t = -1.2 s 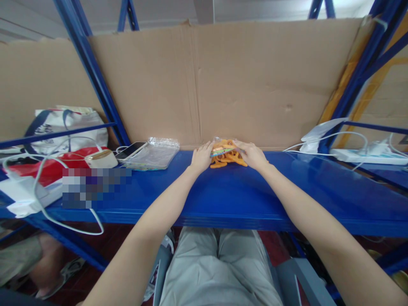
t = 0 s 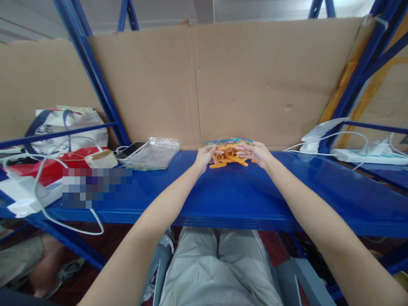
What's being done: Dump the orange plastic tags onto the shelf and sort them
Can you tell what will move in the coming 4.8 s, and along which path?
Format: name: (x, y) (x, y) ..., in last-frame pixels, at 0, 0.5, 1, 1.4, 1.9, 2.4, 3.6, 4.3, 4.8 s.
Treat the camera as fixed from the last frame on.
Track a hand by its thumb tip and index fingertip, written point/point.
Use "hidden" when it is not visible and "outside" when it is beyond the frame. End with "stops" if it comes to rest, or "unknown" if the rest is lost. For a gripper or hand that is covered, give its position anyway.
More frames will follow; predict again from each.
clear plastic bag with colorful header: (229, 145) (228, 146) (231, 146) (230, 143) (230, 146) (230, 144) (230, 143) (238, 138) (240, 131)
left hand: (218, 143)/(220, 147) (220, 147)/(222, 146) (217, 145)/(217, 144) (217, 144)/(221, 144) (219, 147)/(221, 148) (223, 148)/(225, 148) (219, 146)/(220, 147) (223, 149)/(230, 141) (220, 144)/(220, 127)
right hand: (239, 142)/(238, 145) (237, 142)/(241, 145) (237, 143)/(234, 145) (239, 139)/(233, 142) (238, 145)/(235, 146) (239, 144)/(235, 144) (236, 141)/(236, 144) (247, 129)/(244, 132) (260, 122)/(247, 120)

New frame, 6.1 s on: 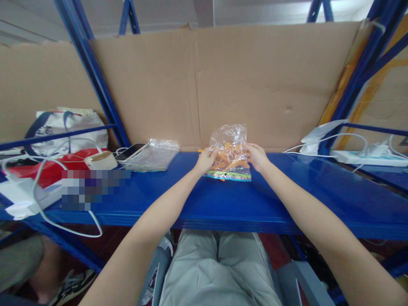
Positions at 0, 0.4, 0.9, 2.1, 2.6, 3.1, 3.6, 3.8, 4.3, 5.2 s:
clear plastic bag with colorful header: (229, 153) (230, 152) (233, 148) (227, 166) (235, 141) (235, 132) (237, 129) (239, 127) (237, 134) (241, 139)
left hand: (219, 150)/(218, 155) (214, 149)/(214, 156) (210, 142)/(213, 154) (200, 146)/(203, 148) (203, 140)/(206, 148) (223, 152)/(219, 160) (223, 150)/(220, 159) (231, 158)/(225, 164) (224, 148)/(220, 155) (218, 162)/(230, 144)
right hand: (239, 141)/(245, 146) (246, 144)/(251, 146) (250, 141)/(253, 145) (235, 151)/(239, 156) (252, 135)/(253, 142) (250, 137)/(250, 139) (253, 138)/(252, 140) (253, 137)/(254, 140) (254, 138)/(254, 141) (259, 136)/(259, 141)

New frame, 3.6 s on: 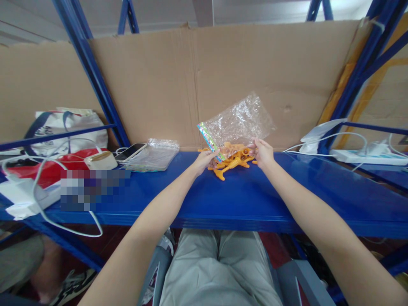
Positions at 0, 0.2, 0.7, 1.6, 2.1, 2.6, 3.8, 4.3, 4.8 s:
clear plastic bag with colorful header: (237, 128) (239, 126) (237, 134) (240, 138) (238, 146) (185, 133) hidden (157, 154) (153, 155)
left hand: (223, 149)/(220, 159) (230, 158)/(225, 163) (223, 147)/(220, 154) (218, 161)/(230, 143) (219, 167)/(235, 155) (179, 149)/(192, 142) unknown
right hand: (252, 138)/(252, 139) (253, 136)/(253, 139) (254, 137)/(253, 140) (259, 136)/(259, 141) (259, 140)/(261, 143) (248, 147)/(247, 148) (231, 163)/(234, 163) stops

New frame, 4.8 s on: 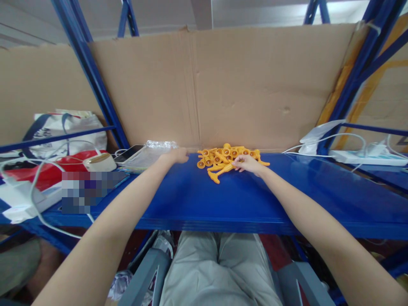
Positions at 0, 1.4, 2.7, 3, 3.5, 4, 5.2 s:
right hand: (230, 164)/(235, 164) (226, 148)/(232, 150) (230, 152)/(233, 149) (230, 152)/(232, 149) (231, 148)/(235, 154) (231, 152)/(233, 148) (231, 159)/(227, 154)

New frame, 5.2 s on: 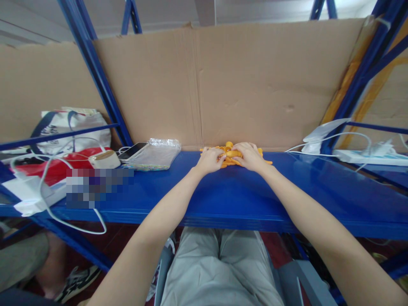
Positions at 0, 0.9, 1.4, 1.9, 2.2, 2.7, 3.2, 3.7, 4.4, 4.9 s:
orange plastic piece with rounded end: (233, 154) (251, 147) (270, 148) (274, 156) stops
slim orange plastic piece: hidden hidden hidden hidden hidden (198, 151) (195, 156) (192, 155) (188, 153) (186, 152)
left hand: (224, 156)/(224, 158) (219, 153)/(219, 156) (217, 153)/(218, 155) (218, 154)/(219, 157) (211, 150)/(216, 151) (195, 156)/(200, 154) (192, 161)/(196, 155) (200, 162)/(201, 159) (191, 163)/(191, 159) (187, 162)/(191, 157)
right hand: (233, 157)/(230, 152) (250, 150)/(246, 146) (268, 152)/(270, 148) (271, 159)/(272, 160) stops

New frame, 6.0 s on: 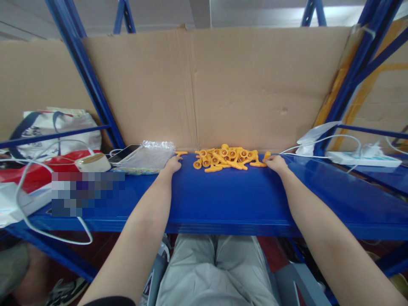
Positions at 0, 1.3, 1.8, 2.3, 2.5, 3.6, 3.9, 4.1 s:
orange plastic piece with rounded end: (267, 156) hidden hidden (260, 150) (260, 150) stops
left hand: (178, 164)/(184, 159) (178, 161)/(184, 158) (192, 148)/(199, 144) (191, 156)/(199, 153) (191, 157)/(199, 154) (193, 158)/(201, 157) stops

